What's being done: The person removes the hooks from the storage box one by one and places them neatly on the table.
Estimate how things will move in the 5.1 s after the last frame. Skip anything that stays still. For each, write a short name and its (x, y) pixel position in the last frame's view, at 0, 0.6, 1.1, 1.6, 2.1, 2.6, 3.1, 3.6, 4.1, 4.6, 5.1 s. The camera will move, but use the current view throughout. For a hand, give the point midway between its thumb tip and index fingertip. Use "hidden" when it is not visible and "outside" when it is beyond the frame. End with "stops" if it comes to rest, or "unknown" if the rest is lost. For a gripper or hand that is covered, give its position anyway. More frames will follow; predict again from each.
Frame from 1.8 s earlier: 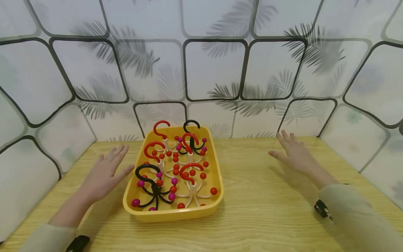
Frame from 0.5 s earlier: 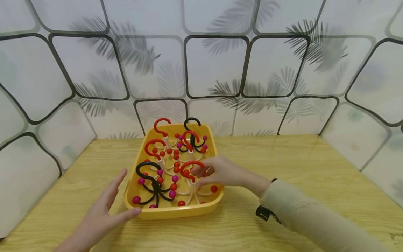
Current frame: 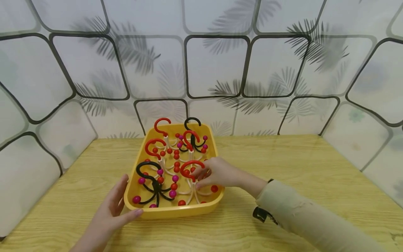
white multi-arm hanger with red hook: (193, 183) (193, 183) (193, 170) (216, 133) (230, 128) (230, 134) stops
right hand: (193, 182) (192, 183) (193, 169) (216, 133) (229, 125) (230, 130) (228, 133) (230, 133) (219, 139) (193, 146) (189, 152)

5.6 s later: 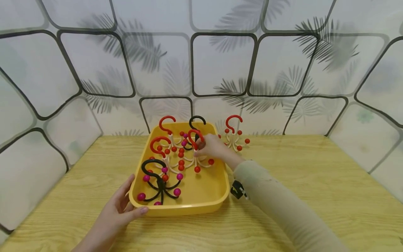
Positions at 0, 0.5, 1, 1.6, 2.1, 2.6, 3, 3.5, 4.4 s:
white multi-arm hanger with red hook: (196, 152) (197, 149) (201, 142) (232, 130) (259, 127) (268, 131) (268, 135) stops
right hand: (194, 152) (195, 149) (199, 140) (231, 128) (257, 124) (267, 129) (268, 132) (269, 134) (273, 117)

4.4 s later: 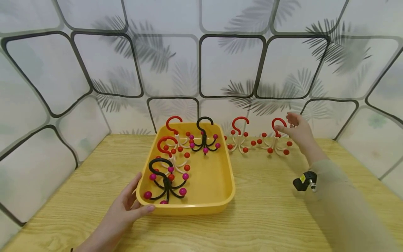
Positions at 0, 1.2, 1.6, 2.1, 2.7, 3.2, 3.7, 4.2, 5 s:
black multi-arm hanger with magenta beads: (204, 137) (204, 137) (204, 137) (203, 137) (203, 137) (204, 136) (206, 130) (229, 131) (247, 152)
right hand: (281, 119) (212, 120) (207, 129) (204, 135) (203, 136) (204, 134) (206, 129) (231, 131) (250, 151)

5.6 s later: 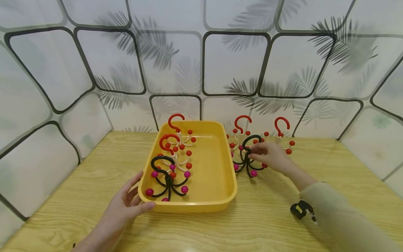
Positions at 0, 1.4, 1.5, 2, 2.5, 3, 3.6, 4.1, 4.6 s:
right hand: (248, 154) (248, 153) (248, 154) (256, 141) (231, 133) (187, 153) (170, 169) (168, 179) (169, 179)

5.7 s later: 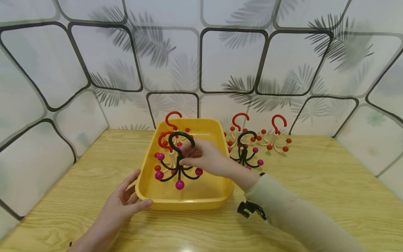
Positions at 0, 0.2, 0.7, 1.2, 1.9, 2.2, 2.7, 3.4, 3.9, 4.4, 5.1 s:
black multi-arm hanger with magenta beads: (180, 159) (190, 156) (224, 148) (252, 146) (282, 143) (286, 147) (286, 152) (283, 155) stops
right hand: (180, 159) (189, 156) (223, 149) (252, 146) (281, 142) (285, 145) (285, 150) (283, 152) (283, 152) (284, 151) (287, 130)

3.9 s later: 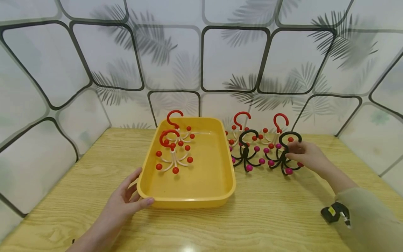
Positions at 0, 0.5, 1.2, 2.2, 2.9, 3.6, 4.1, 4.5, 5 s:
white multi-arm hanger with red hook: (174, 151) (174, 151) (174, 151) (174, 151) (174, 151) (174, 151) (173, 151) (173, 152) (178, 143)
right hand: (285, 151) (286, 150) (289, 129) (214, 124) (175, 117) (169, 142) (170, 148) (170, 150) (176, 141)

